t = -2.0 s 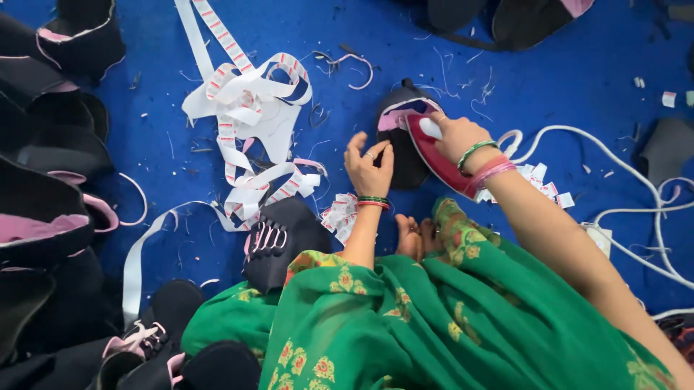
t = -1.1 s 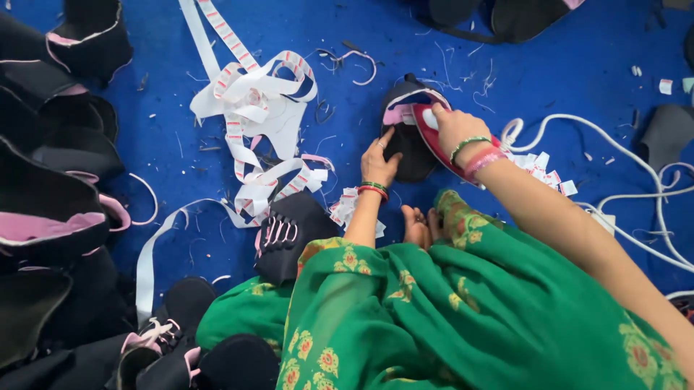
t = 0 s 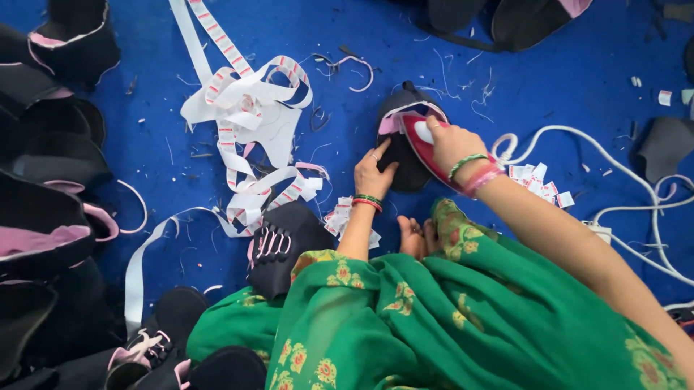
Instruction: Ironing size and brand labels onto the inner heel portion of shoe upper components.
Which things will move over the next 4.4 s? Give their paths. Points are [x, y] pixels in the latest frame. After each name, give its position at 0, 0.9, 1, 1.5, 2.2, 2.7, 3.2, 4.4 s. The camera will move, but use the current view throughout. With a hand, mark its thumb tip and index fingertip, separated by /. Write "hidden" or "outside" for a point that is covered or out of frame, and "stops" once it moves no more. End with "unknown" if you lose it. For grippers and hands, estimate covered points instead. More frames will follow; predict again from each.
red and white electric iron: [442, 152] [455, 142] [476, 160] [486, 58] [498, 99] [506, 108] stops
black shoe upper with pink lining: [284, 245] [284, 245] [284, 245] [284, 245] [279, 252] [383, 160] [414, 154] [433, 145]
left hand: [395, 163]/[388, 136] [399, 153]/[398, 119] [387, 133]/[392, 124] [312, 41]/[306, 4] [296, 262]/[251, 230] [387, 191]/[378, 164] [273, 160]/[272, 142] [407, 167]/[407, 133]
right hand: [437, 140]/[430, 119] [443, 131]/[441, 119] [470, 140]/[458, 125] [489, 78]/[511, 59] [493, 135]/[512, 117] [414, 180]/[403, 167] [444, 168]/[452, 147] [604, 202]/[619, 187]

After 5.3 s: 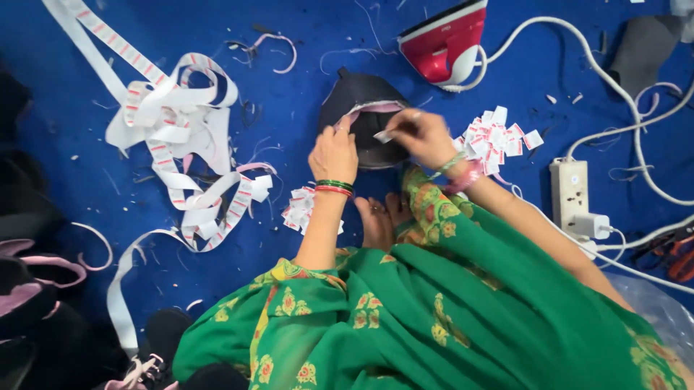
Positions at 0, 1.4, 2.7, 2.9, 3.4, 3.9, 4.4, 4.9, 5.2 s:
black shoe upper with pink lining: [365, 117] [345, 119] [358, 100] [358, 98] [358, 97] [361, 95] [356, 95] [357, 95] [353, 99]
small white label with red print: [383, 136] [350, 102] hidden hidden hidden hidden hidden hidden [356, 84]
left hand: [346, 132]/[345, 118] [344, 94]/[344, 92] [341, 110]/[347, 85] [335, 115]/[344, 85] [339, 117]/[350, 84] [339, 115]/[350, 84] [342, 115]/[349, 87] [341, 116]/[351, 87] [339, 118]/[349, 82]
right hand: [393, 133]/[393, 129] [364, 144]/[357, 112] [377, 119]/[365, 79] [372, 112]/[368, 76] [377, 113]/[363, 85] [375, 104]/[363, 80] [379, 106]/[362, 80] [378, 105]/[361, 83] [381, 100]/[373, 73]

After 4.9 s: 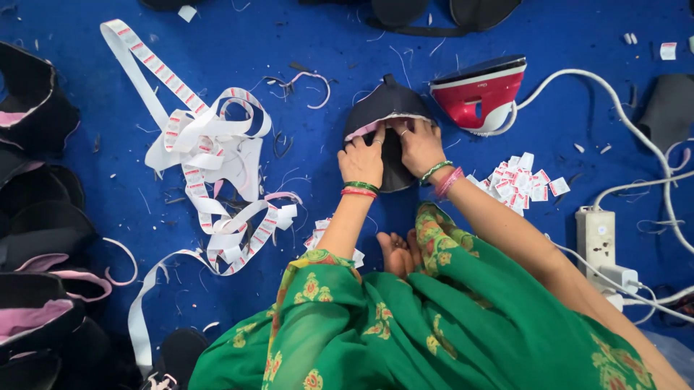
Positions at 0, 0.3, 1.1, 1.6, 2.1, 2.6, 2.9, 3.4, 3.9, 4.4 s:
red and white electric iron: [479, 97] [479, 97] [465, 150] [433, 151] [431, 150] [428, 156] [422, 155] [436, 164] [422, 164] [430, 154]
left hand: [370, 148]/[382, 123] [368, 150]/[380, 118] [368, 155]/[380, 118] [365, 154]/[377, 124] [369, 153]/[379, 123] [380, 161]/[355, 123] [380, 164]/[358, 121] [378, 164]/[358, 121] [382, 163]/[361, 121] [367, 160]/[374, 130]
right hand: [406, 140]/[391, 120] [409, 137]/[403, 113] [460, 148]/[482, 107] [402, 144]/[407, 116] [401, 143]/[409, 115] [405, 145]/[415, 116] [397, 159]/[399, 128] [414, 164]/[419, 132] [398, 166]/[401, 136] [400, 152]/[411, 126]

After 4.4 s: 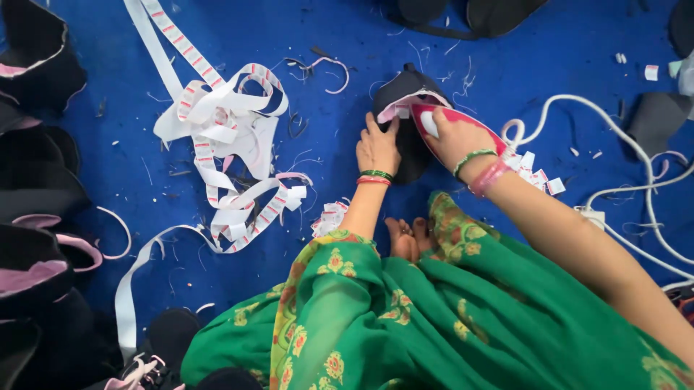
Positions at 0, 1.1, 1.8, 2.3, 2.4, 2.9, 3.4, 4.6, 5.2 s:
red and white electric iron: [453, 139] [440, 129] hidden hidden hidden hidden [530, 76] stops
black shoe upper with pink lining: hidden hidden hidden hidden hidden hidden [149, 360] [430, 126] [429, 135]
left hand: [385, 145]/[395, 117] [383, 143]/[392, 114] outside outside outside [34, 323]/outside outside [405, 149]/[410, 124] [427, 159]/[433, 143]
right hand: [426, 135]/[436, 112] [415, 120]/[427, 101] unknown

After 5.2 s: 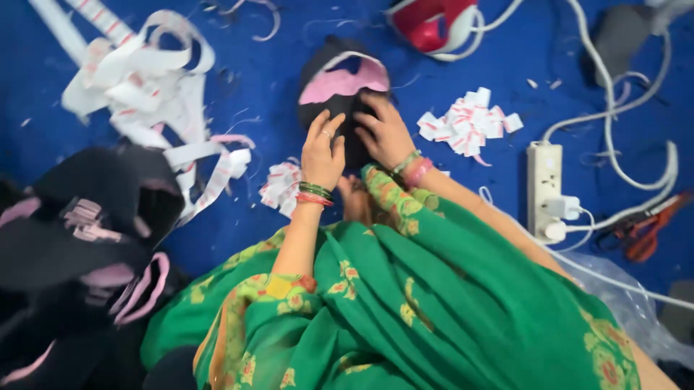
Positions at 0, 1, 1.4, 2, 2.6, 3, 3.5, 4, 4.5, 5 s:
red and white electric iron: [434, 24] [434, 24] [434, 24] [434, 24] [434, 24] [434, 24] [434, 24] [443, 10] [389, 84] [394, 90]
black shoe upper with pink lining: [343, 103] [355, 109] [353, 112] [356, 113] [353, 93] [354, 91] [349, 89] stops
small white label with red print: hidden hidden [346, 122] [350, 98] [345, 77] [344, 75] [338, 75] [338, 76] [341, 74] [343, 72]
left hand: [335, 138]/[338, 119] [357, 134]/[358, 128] [342, 122]/[342, 114] [344, 91]/[344, 87] [340, 109]/[340, 80] [340, 110]/[339, 81] [337, 108]/[333, 80] [336, 117]/[331, 75] [340, 115]/[337, 76] [339, 112]/[338, 74]
right hand: [361, 135]/[361, 109] [427, 136]/[431, 130] [378, 124]/[376, 109] [367, 136]/[357, 100] [367, 115]/[350, 85] [368, 115]/[348, 76] [382, 100]/[382, 74] [437, 32]/[471, 4] [353, 93]/[363, 60] [362, 88]/[378, 58]

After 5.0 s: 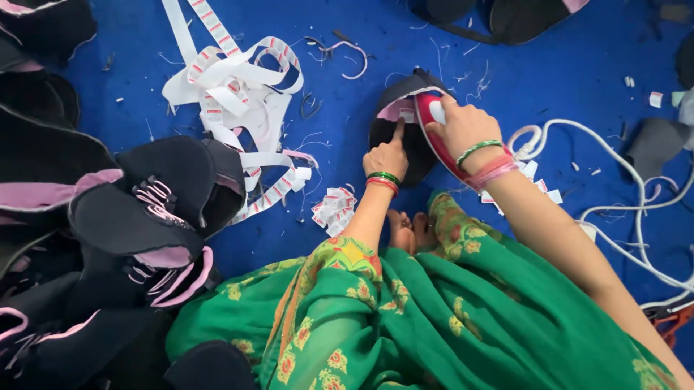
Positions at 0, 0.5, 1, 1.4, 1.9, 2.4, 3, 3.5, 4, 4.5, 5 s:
red and white electric iron: [453, 135] [451, 135] [448, 139] [442, 141] [457, 145] [459, 154] [447, 145] [454, 144] [454, 140] [501, 181] [499, 78]
black shoe upper with pink lining: [408, 128] [414, 125] [416, 135] [416, 132] [425, 133] [419, 136] [417, 139] [415, 135] [415, 134] [382, 137] hidden
left hand: [395, 147]/[401, 116] [393, 151]/[387, 120] [398, 162]/[395, 128] [397, 161]/[392, 127] [406, 165]/[399, 132] [401, 166]/[394, 134] [401, 169]/[396, 135] [399, 167]/[391, 133] [398, 167]/[391, 135] [369, 101]/[369, 98] [212, 125]/[170, 104]
right hand: [428, 128]/[445, 107] [427, 122]/[441, 103] [420, 123]/[432, 100] [418, 137]/[429, 114] [429, 144]/[441, 119] [432, 151]/[445, 135] [420, 126]/[431, 103] [427, 131]/[443, 114] [421, 129]/[436, 111] [473, 163]/[485, 145] [493, 100]/[518, 82]

